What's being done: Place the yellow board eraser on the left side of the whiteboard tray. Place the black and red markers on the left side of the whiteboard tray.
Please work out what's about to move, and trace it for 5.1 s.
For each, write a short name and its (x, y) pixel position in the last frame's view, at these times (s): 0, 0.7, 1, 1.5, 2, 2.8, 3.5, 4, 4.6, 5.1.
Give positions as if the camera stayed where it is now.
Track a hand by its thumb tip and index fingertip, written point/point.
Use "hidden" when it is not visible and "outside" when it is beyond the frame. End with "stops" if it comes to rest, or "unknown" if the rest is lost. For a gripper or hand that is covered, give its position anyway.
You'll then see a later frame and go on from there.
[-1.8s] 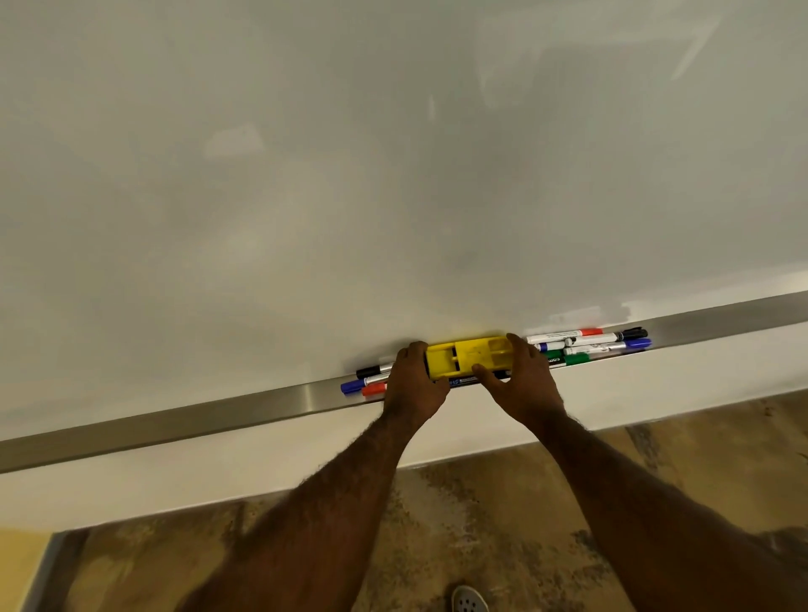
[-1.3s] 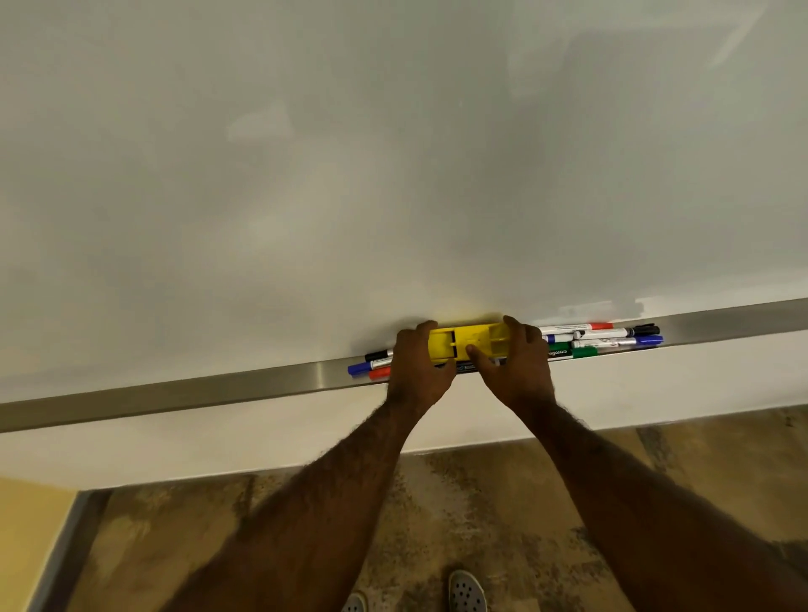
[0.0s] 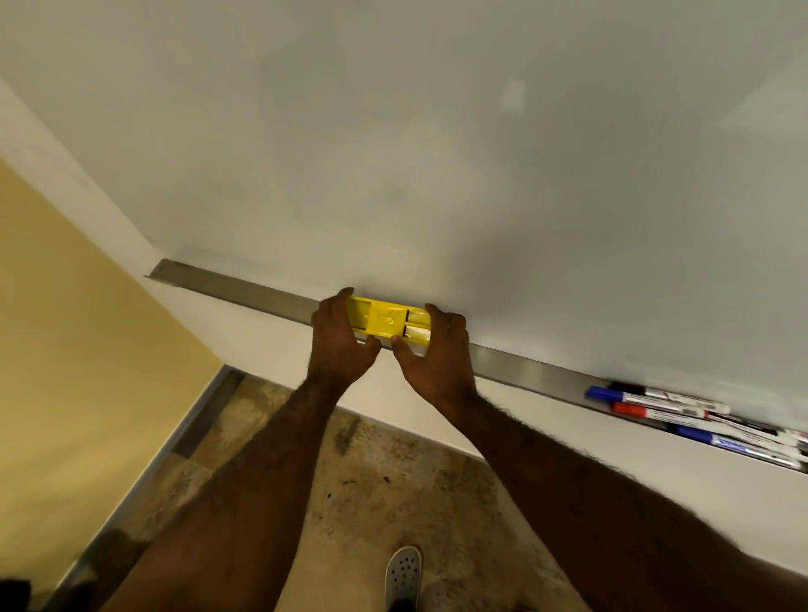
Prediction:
yellow board eraser: (389, 321) (291, 297) stops
blue-capped marker: (644, 403) (644, 403) (644, 403) (644, 403) (644, 403) (644, 403) (640, 397) (609, 381) (602, 372) (518, 361)
black and red markers: (669, 408) (669, 408) (669, 408) (669, 408) (669, 408) (669, 408) (669, 408) (664, 406) (662, 406) (633, 396)
left hand: (375, 341)/(348, 294) (276, 305)/(256, 277) (281, 312)/(262, 288) (296, 322)/(292, 287) (418, 333)/(427, 306) (595, 397)/(603, 386) (591, 403)/(609, 383) (561, 386)/(573, 373) (564, 377)/(572, 366) (482, 366)/(493, 361)
right hand: (394, 339)/(428, 308) (289, 321)/(307, 299) (287, 327)/(309, 304) (324, 324)/(336, 302) (442, 325)/(449, 308) (686, 437)/(671, 414) (695, 428)/(681, 417) (694, 420)/(675, 401) (671, 417)/(666, 405) (635, 396)/(625, 378)

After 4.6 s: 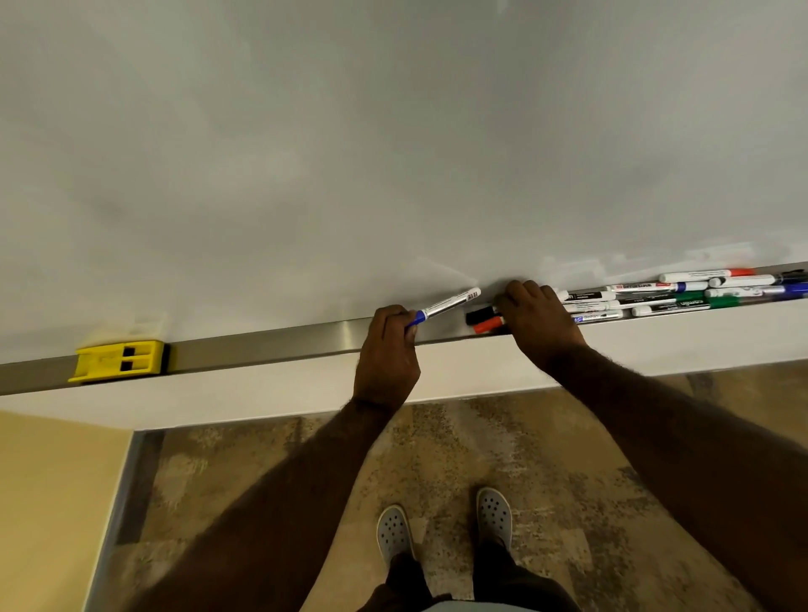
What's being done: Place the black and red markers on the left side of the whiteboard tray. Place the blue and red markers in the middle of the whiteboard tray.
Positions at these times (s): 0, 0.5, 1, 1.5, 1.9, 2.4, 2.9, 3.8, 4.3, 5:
blue-capped marker: (442, 307) (371, 325) (264, 349) (221, 362) (202, 364) (232, 360) stops
black and red markers: (508, 313) (479, 316) (345, 325) (253, 344) (231, 351) (222, 348) (218, 345) (234, 345) stops
left hand: (409, 327)/(412, 313) (335, 347)/(344, 337) (220, 367)/(236, 350) (197, 368)/(207, 356) (208, 375)/(188, 356) (203, 368)/(191, 351) (206, 367)/(197, 351) (240, 358)/(225, 337) (421, 314)/(425, 302) (529, 315)/(537, 301)
right hand: (518, 319)/(512, 309) (481, 314)/(468, 301) (347, 325)/(334, 314) (245, 348)/(238, 335) (215, 357)/(216, 341) (228, 349)/(216, 333) (232, 353)/(224, 344) (305, 346)/(301, 329) (467, 319)/(465, 310) (578, 345)/(572, 326)

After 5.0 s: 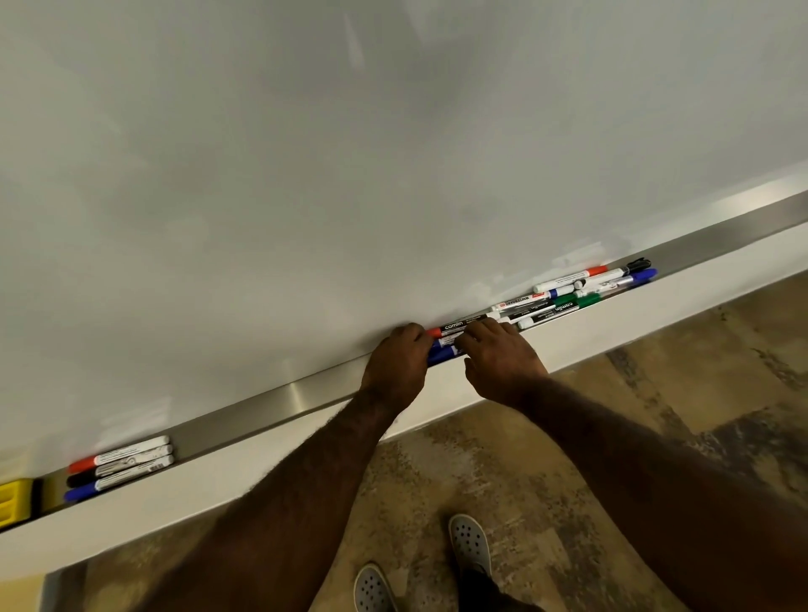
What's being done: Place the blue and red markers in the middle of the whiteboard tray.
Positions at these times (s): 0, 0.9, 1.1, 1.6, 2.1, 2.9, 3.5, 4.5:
blue-capped marker: (451, 341) (415, 354) (416, 356) (337, 373) (252, 439) (239, 433) (221, 439) (221, 439)
red and blue markers: (460, 337) (446, 339) (455, 337) (437, 345) (368, 375) (258, 401) (240, 416) (224, 420)
left hand: (426, 351)/(431, 336) (400, 366)/(401, 345) (383, 369)/(385, 353) (303, 400)/(297, 394) (203, 401)/(225, 397) (197, 451)/(202, 439) (193, 455)/(191, 436) (257, 415)/(257, 409)
right hand: (477, 369)/(468, 352) (461, 350)/(447, 339) (466, 346)/(451, 333) (440, 347)/(430, 342) (363, 387)/(351, 370) (244, 417)/(236, 400) (226, 438)/(219, 407) (301, 394)/(294, 386)

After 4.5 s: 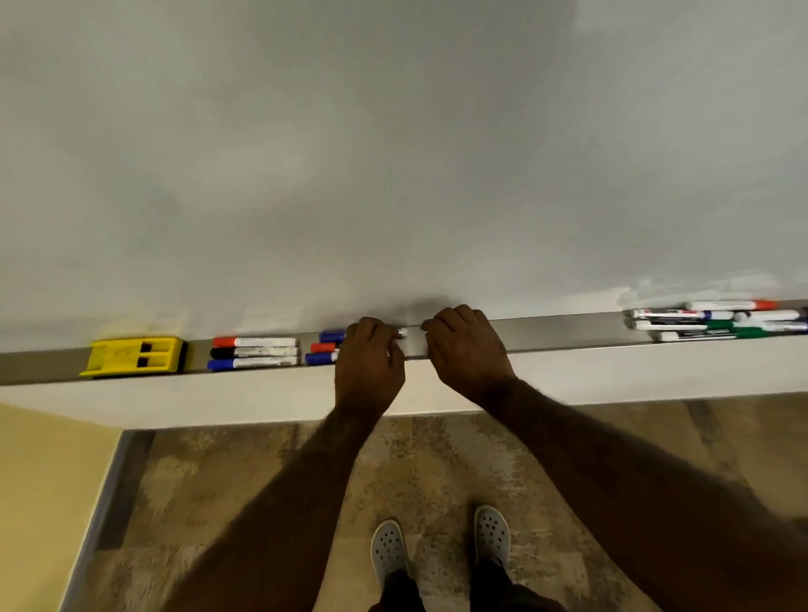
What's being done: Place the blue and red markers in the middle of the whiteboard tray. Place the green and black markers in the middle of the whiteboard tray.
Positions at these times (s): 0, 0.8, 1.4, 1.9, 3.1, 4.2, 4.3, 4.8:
blue and black markers: (776, 322) (776, 322) (776, 322) (790, 321) outside (785, 321) (779, 321) (711, 305)
green-capped marker: (711, 334) (711, 334) (711, 334) (711, 334) (700, 335) (669, 337) (658, 338) (600, 329)
green-capped marker: (683, 324) (683, 324) (683, 324) (683, 324) (693, 312) (673, 332) (668, 333) (618, 311)
left hand: (392, 345)/(391, 339) (655, 337)/(656, 327) (706, 344)/(704, 324) (700, 344)/(710, 324) (697, 328)/(699, 313) (657, 341)/(656, 330) (648, 342)/(647, 330) (604, 335)/(591, 320)
right hand: (437, 337)/(430, 329) (742, 335)/(760, 338) (778, 313)/(772, 337) (783, 310)/(779, 330) outside (797, 305)/(777, 317) (786, 309)/(773, 317) (707, 305)/(705, 309)

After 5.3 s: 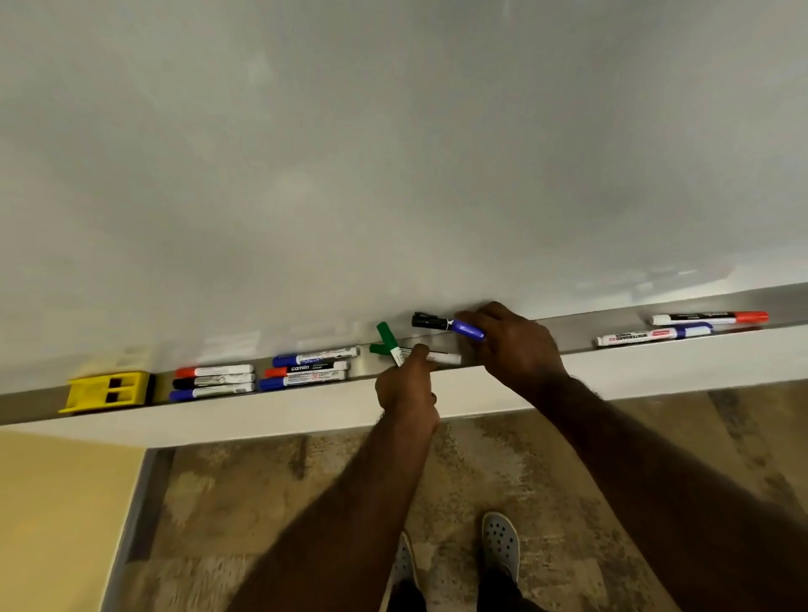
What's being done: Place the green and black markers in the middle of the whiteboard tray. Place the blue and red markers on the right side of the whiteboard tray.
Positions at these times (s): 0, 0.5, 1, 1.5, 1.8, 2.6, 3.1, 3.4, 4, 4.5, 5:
blue and black markers: (465, 329) (428, 339) (424, 346) (410, 346) (411, 351) (419, 350) stops
green-capped marker: (398, 356) (385, 354) (385, 359) (350, 366) (363, 364) (520, 354) (530, 352) stops
white marker with blue band: (654, 336) (654, 336) (654, 336) (654, 336) (654, 336) (654, 336) (654, 336) (654, 336) (662, 333) (676, 333) (567, 319)
red-capped marker: (710, 318) (710, 318) (710, 318) (710, 318) (710, 318) (710, 318) (710, 318) (710, 318) (750, 317) (769, 318) (639, 295)
left hand: (424, 349)/(422, 363) (398, 348)/(391, 360) (391, 361)/(379, 350) (359, 370)/(349, 362) (372, 368)/(368, 366) (459, 384)/(446, 344) (474, 381)/(462, 341) (583, 354)/(585, 339) (650, 349)/(657, 325) (658, 334)/(671, 318) (587, 315)/(583, 315)
right hand: (468, 335)/(458, 316) (426, 341)/(428, 333) (430, 355)/(426, 331) (428, 345)/(417, 336) (422, 345)/(422, 342) (529, 359)/(513, 339) (569, 344)/(568, 320) (707, 327)/(709, 308) (717, 299)/(726, 314) (749, 313)/(778, 308) (639, 306)/(644, 287)

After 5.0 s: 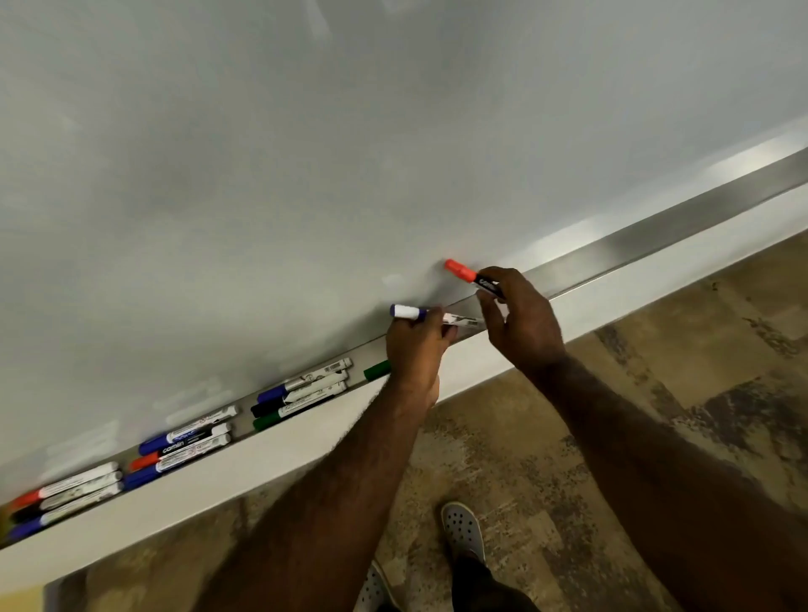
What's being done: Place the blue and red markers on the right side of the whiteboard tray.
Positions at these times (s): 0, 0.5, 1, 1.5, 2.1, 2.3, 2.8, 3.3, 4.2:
blue-capped marker: (66, 510) (66, 510) (66, 510) (66, 510) (66, 510) (92, 501) (88, 504) (32, 532) (32, 532)
black and red markers: (64, 491) (64, 491) (64, 491) (64, 491) (64, 491) (85, 481) (71, 490) (31, 514) (31, 514)
blue and black markers: (302, 386) (302, 386) (302, 386) (302, 386) (302, 386) (290, 393) (265, 404) stops
green-capped marker: (300, 405) (300, 405) (300, 405) (300, 405) (300, 405) (293, 407) (268, 420) stops
green-capped marker: (383, 368) (383, 368) (383, 368) (383, 368) (368, 378) (355, 385) (318, 406) stops
white marker with blue band: (433, 317) (370, 339) (392, 356) (403, 347) (386, 356) (375, 360) (341, 379) stops
red-capped marker: (480, 281) (405, 327) (399, 339) (405, 336) (387, 344) (374, 350) (344, 365) stops
left hand: (443, 311)/(440, 311) (380, 344)/(375, 335) (373, 359)/(369, 364) (260, 402)/(255, 401) (76, 488)/(40, 500) (76, 485)/(47, 498) (66, 493)/(33, 498) (116, 513)/(77, 483) (222, 476)/(181, 435)
right hand: (481, 291)/(482, 274) (424, 330)/(402, 318) (421, 344)/(405, 331) (420, 334)/(445, 315) (398, 343)/(423, 327) (385, 350)/(410, 334) (355, 365)/(379, 338) (328, 413)/(351, 357) (256, 459)/(267, 397)

